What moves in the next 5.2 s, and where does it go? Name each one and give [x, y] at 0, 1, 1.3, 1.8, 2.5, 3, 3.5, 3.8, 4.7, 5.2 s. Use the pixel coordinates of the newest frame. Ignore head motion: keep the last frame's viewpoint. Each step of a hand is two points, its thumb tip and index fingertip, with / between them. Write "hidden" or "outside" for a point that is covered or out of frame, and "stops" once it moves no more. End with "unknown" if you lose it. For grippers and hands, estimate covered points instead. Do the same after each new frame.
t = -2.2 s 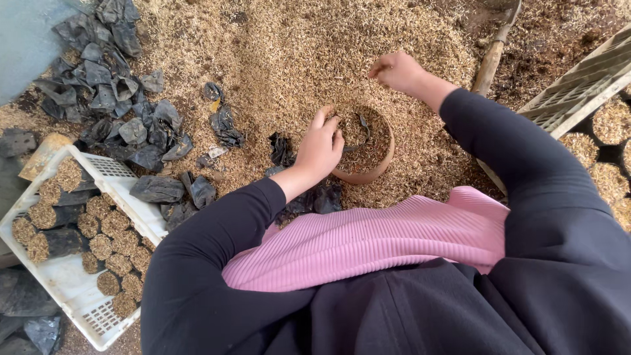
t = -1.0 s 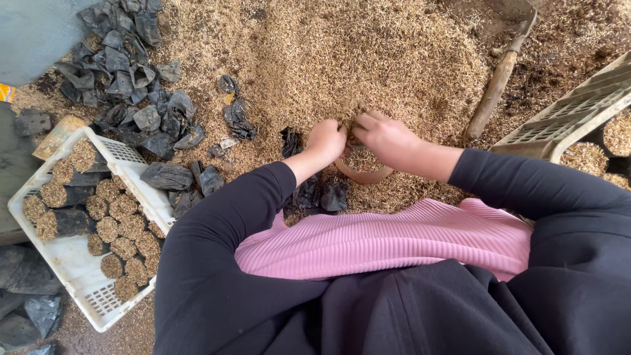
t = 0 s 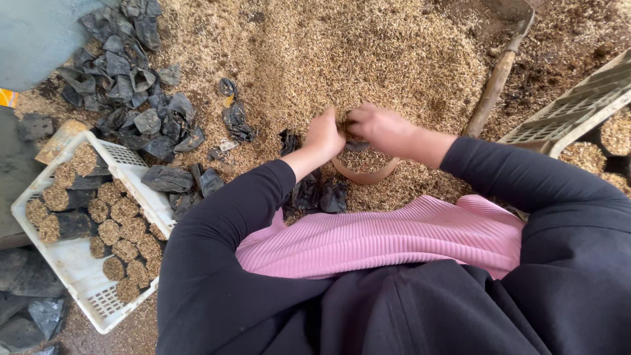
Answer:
black plastic nursery bag: [352, 131] [359, 129] [360, 126] [360, 133] [363, 130] [360, 133] [360, 135] [359, 143] [368, 135] [364, 133]
left hand: [340, 132]/[338, 121] [349, 150]/[352, 146] [350, 145]/[350, 142] [353, 130]/[350, 128] [351, 137]/[346, 143] [352, 135]/[351, 144] [351, 135]/[356, 146] [352, 138]/[358, 145] [354, 131]/[349, 140] [353, 133]/[348, 135]
right hand: [361, 135]/[350, 131] [366, 122]/[353, 122] [370, 128]/[357, 123] [407, 117]/[401, 112] [372, 118]/[362, 105] [361, 128]/[353, 122] [364, 131]/[355, 119] [369, 139]/[358, 129] [374, 121]/[369, 118] [368, 126]/[363, 119]

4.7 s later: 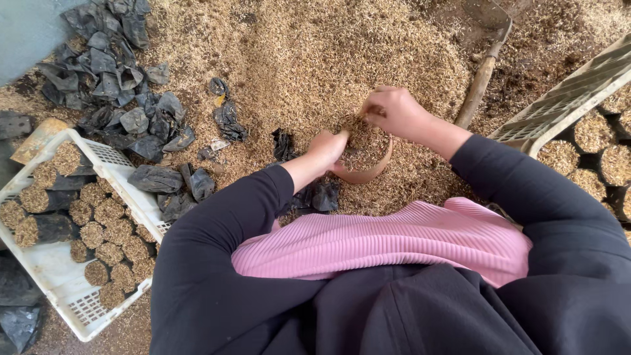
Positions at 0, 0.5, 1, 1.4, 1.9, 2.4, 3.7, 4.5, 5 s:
left hand: [345, 131]/[340, 140] [344, 133]/[339, 135] [347, 124]/[344, 127] [341, 126]/[338, 129] [356, 149]/[359, 142] [350, 152]/[354, 149] [345, 149]/[360, 131] [342, 146]/[340, 147] [346, 149]/[346, 147]
right hand: [365, 122]/[360, 118] [359, 126]/[353, 119] [368, 145]/[354, 135] [366, 132]/[354, 128] [362, 132]/[354, 122] [360, 138]/[355, 134] [399, 134]/[388, 122] [362, 133]/[352, 127] [361, 136]/[350, 131]

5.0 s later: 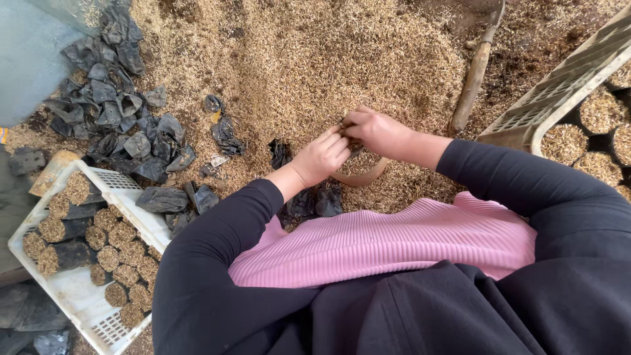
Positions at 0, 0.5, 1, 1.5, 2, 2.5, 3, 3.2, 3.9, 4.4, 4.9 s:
black plastic nursery bag: [351, 139] [351, 142] [352, 142] [336, 136] outside outside outside hidden hidden hidden hidden
black plastic nursery bag: [280, 154] [280, 154] [280, 154] [280, 154] [280, 154] [280, 154] [280, 154] [280, 154] [282, 154] [284, 128] [299, 121]
left hand: [343, 153]/[343, 150] [343, 157]/[345, 152] [347, 126]/[328, 126] [326, 117]/[315, 127] [330, 89]/[326, 72] [276, 124]/[270, 118] [265, 112]/[249, 118] [260, 99]/[237, 101] [294, 157]/[282, 158] [282, 131]/[285, 131] [284, 98]/[291, 101]
right hand: [359, 137]/[346, 134] [364, 145]/[352, 138] [346, 125]/[355, 131] [331, 117]/[340, 124] [616, 77]/[600, 78] outside outside [611, 100]/[615, 101] [313, 179]/[304, 164] [305, 130]/[301, 120] [323, 108]/[317, 107]

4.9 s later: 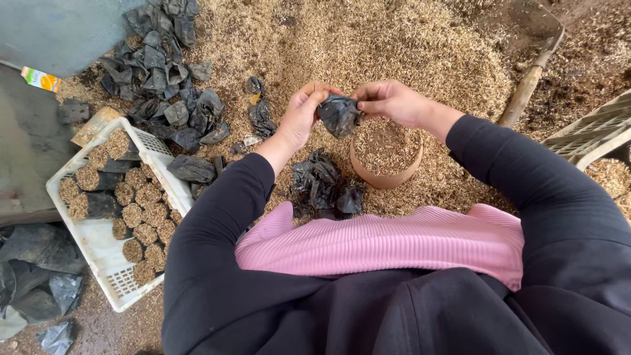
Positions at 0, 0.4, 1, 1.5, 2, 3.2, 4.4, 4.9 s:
black plastic nursery bag: [338, 114] [348, 100] [341, 95] [324, 93] [345, 101] [336, 116] [370, 127] [379, 137]
left hand: [326, 91]/[332, 94] [333, 79]/[338, 83] [331, 90]/[337, 84] [311, 78]/[316, 77] [339, 98]/[340, 95] [326, 119]/[333, 108] [368, 133]/[370, 116] [362, 133]/[368, 127]
right hand: [362, 106]/[356, 105] [370, 99]/[365, 94] [360, 103]/[360, 100] [376, 91]/[372, 92] [365, 90]/[361, 88] [356, 89]/[366, 73] [383, 128]/[374, 108] [407, 103]/[393, 108]

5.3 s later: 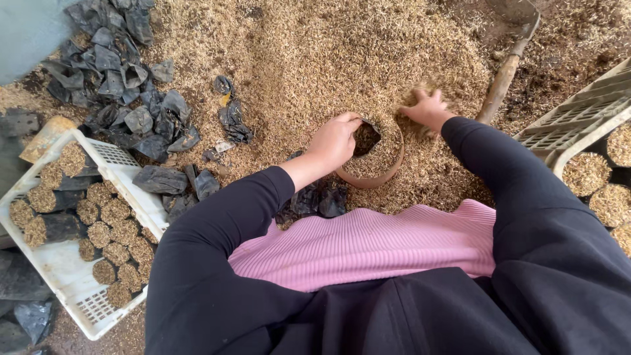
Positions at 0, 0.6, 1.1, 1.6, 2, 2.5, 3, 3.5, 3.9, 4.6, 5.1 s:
left hand: [348, 133]/[360, 122] [346, 136]/[359, 109] [353, 137]/[356, 120] [345, 130]/[355, 119] [346, 133]/[356, 125] [347, 133]/[357, 126] [341, 138]/[358, 122] [351, 137]/[359, 112] [355, 133]/[359, 116] [345, 131]/[348, 112] [347, 139]/[353, 112]
right hand: [399, 109]/[415, 91] [418, 87]/[420, 66] [363, 130]/[357, 112] [425, 105]/[414, 87] [402, 110]/[398, 101] [405, 88]/[399, 88] [391, 84]/[398, 76] [375, 98]/[375, 94] [365, 118]/[361, 100] [407, 117]/[419, 110] [385, 99]/[375, 97]

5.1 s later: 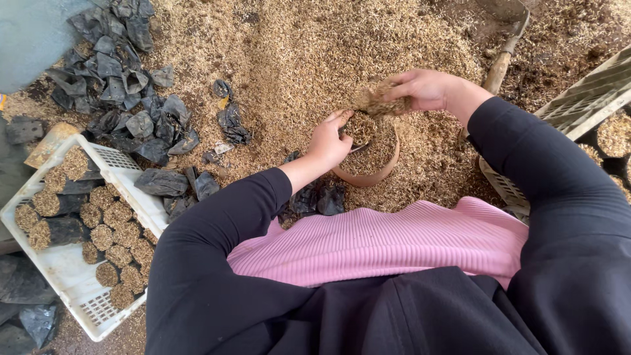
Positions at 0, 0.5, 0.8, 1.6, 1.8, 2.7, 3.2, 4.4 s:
right hand: [380, 98]/[370, 96] [362, 137]/[352, 131] [369, 98]/[376, 81] [532, 20]/[546, 9] [411, 92]/[407, 81] [357, 149]/[347, 145] [381, 109]/[366, 113] [367, 155]/[356, 149]

